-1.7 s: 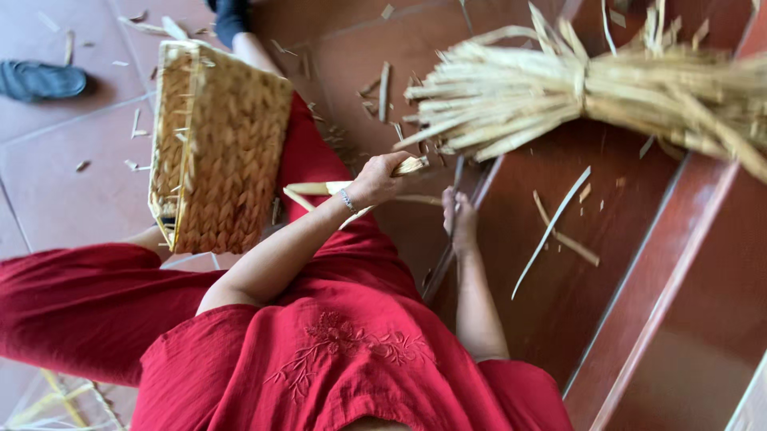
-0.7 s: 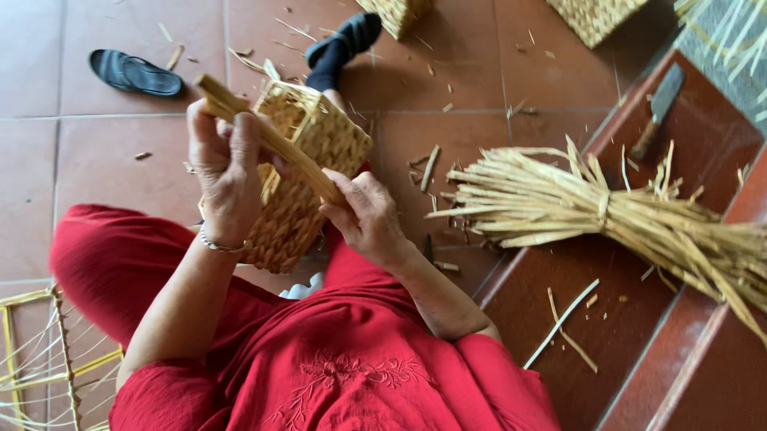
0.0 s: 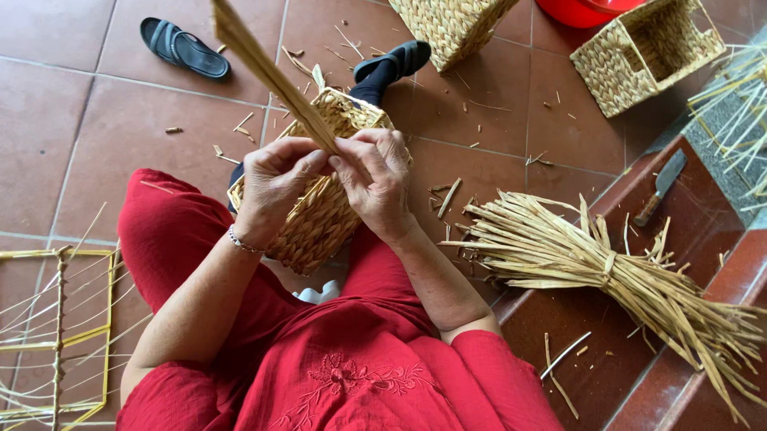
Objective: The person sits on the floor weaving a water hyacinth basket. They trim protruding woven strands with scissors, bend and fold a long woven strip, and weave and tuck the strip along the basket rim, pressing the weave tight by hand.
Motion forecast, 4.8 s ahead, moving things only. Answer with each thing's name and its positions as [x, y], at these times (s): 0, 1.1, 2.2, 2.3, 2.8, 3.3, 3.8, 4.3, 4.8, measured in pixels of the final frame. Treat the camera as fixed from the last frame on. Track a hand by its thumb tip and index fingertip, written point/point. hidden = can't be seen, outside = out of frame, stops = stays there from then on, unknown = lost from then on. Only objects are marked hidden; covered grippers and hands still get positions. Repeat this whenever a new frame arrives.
long water hyacinth strip: [306, 117] [328, 166] [334, 200] [335, 193] [350, 195] [348, 171] [62, 179] [66, 168] [172, 292]
thin bent water hyacinth strip: hidden hidden hidden hidden hidden hidden [434, 200] [510, 222] [497, 206]
left hand: [319, 154]/[326, 145] [317, 179]/[320, 178] [336, 175]/[337, 166] [332, 179]/[331, 167] [341, 190]/[342, 179] [276, 141]/[277, 143] [49, 155]/[71, 155] [63, 145]/[83, 150] [58, 282]/[65, 271]
right hand: [334, 158]/[341, 141] [343, 190]/[349, 178] [361, 183]/[360, 177] [351, 191]/[356, 172] [358, 189]/[362, 183] [434, 173]/[422, 170] [604, 203]/[597, 195] [561, 203]/[553, 192] [342, 167]/[303, 169]

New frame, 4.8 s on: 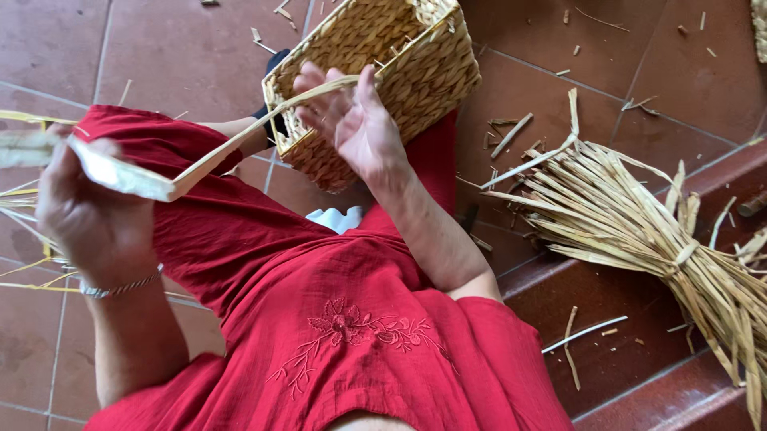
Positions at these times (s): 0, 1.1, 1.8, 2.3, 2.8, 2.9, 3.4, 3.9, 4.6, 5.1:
rectangular woven basket: [374, 84] [374, 84] [373, 96] [364, 103] [369, 96] [367, 95] [380, 68] [385, 54] [380, 62] [380, 60]
long water hyacinth strip: [174, 186] [735, 193] [507, 133] [443, 139] [449, 125] [455, 115] [478, 20] [480, 17] [466, 24] [465, 16]
left hand: [63, 156]/[68, 145] [356, 91]/[347, 67] [396, 69]/[400, 61] [399, 138]/[402, 125] [415, 149]/[412, 104] [425, 144]/[413, 99] [449, 22]/[448, 7] [465, 30]/[463, 7] [445, 16]/[447, 11] [448, 20]/[449, 17]
right hand: [377, 67]/[330, 62] outside [517, 133]/[516, 131] [446, 136]/[447, 140] [456, 127]/[457, 132] [463, 118]/[461, 122] [484, 30]/[484, 37] [488, 29]/[486, 36] [469, 24]/[470, 39] [465, 17]/[472, 33]

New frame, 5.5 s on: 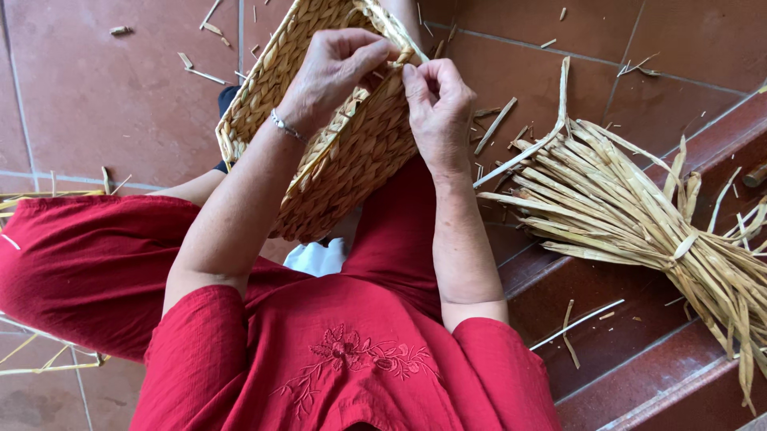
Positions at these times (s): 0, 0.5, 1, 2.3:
long water hyacinth strip: [410, 57] [401, 63] [392, 53] [440, 89]
left hand: [388, 52]/[393, 56] [400, 56]/[397, 59] [369, 36]/[374, 36] [410, 62]/[391, 60]
right hand: [407, 67]/[416, 83] [405, 60]/[417, 75] [410, 62]/[430, 66] [455, 104]/[461, 94]

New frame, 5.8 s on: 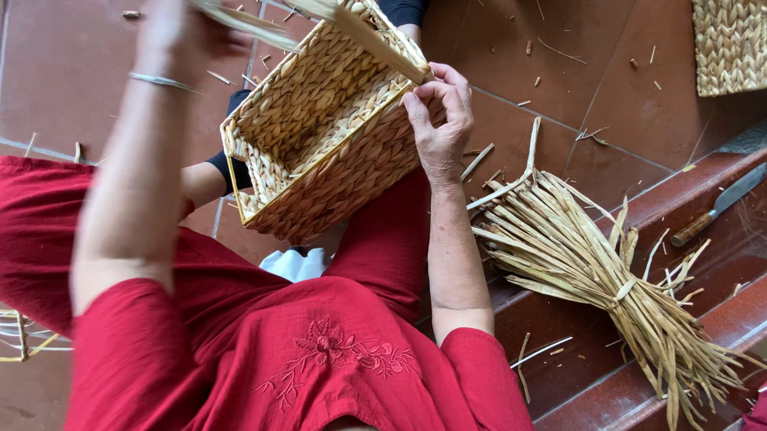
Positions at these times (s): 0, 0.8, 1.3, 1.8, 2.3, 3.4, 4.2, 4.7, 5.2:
rectangular woven basket: [326, 126] [329, 125] [329, 123] [330, 123] [331, 124] [337, 131] [341, 142] stops
long water hyacinth strip: hidden [363, 23] [366, 34] [368, 33] [334, 32] [415, 173] [427, 217] [426, 172] [413, 169]
right hand: [408, 96]/[418, 95] [411, 92]/[419, 95] [412, 93]/[421, 95] [410, 95]/[418, 89] [407, 101]/[418, 90] [430, 279]/[435, 278] [452, 324]/[447, 316] [429, 181]/[441, 165] [409, 174]/[420, 191]

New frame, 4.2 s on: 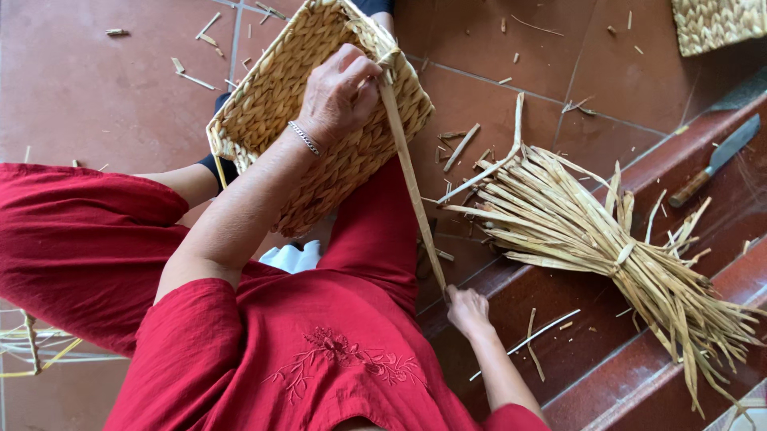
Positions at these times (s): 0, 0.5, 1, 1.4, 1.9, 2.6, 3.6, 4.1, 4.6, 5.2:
long water hyacinth strip: [416, 192] [405, 141] [393, 140] [392, 145] [404, 138] [362, 153] hidden hidden hidden [268, 33]
left hand: [375, 80]/[372, 74] [380, 66]/[377, 58] [374, 90]/[373, 74] [375, 81]/[374, 74] [384, 77]/[375, 75] [379, 76]/[368, 77] unknown
right hand: [455, 303]/[450, 295] [410, 150]/[420, 133] [389, 143]/[402, 161] [387, 149]/[393, 163] [404, 144]/[407, 160] [392, 100]/[392, 98] [387, 64]/[389, 50] [382, 86]/[392, 49] [379, 90]/[395, 50] [372, 88]/[388, 44]

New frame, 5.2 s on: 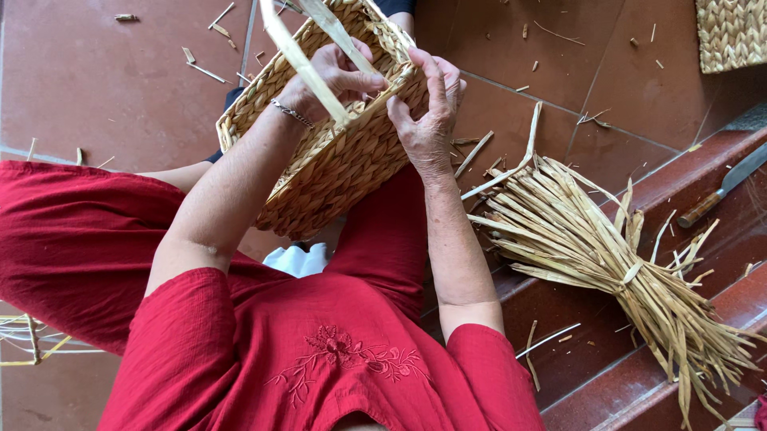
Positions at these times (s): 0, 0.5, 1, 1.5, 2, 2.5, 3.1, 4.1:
rectangular woven basket: [326, 122] [327, 121] [329, 121] [332, 120] [335, 123] [334, 120] [342, 121] [344, 139]
long water hyacinth strip: [288, 36] [289, 65] [284, 64] [280, 44] [304, 20] [406, 137] [423, 190] [391, 163]
left hand: [384, 79]/[379, 57] [389, 87]/[387, 74] [388, 87]/[392, 80] [390, 84]/[395, 83] [392, 90]/[392, 82] [386, 88]/[389, 84] [393, 90]/[396, 87] [384, 125]/[386, 115]
right hand: [392, 97]/[412, 54] [389, 89]/[427, 76] [390, 103]/[406, 97] [396, 110]/[408, 116] [411, 143]/[417, 147] [466, 239]/[470, 241] [459, 276]/[465, 278] [387, 167]/[393, 185]

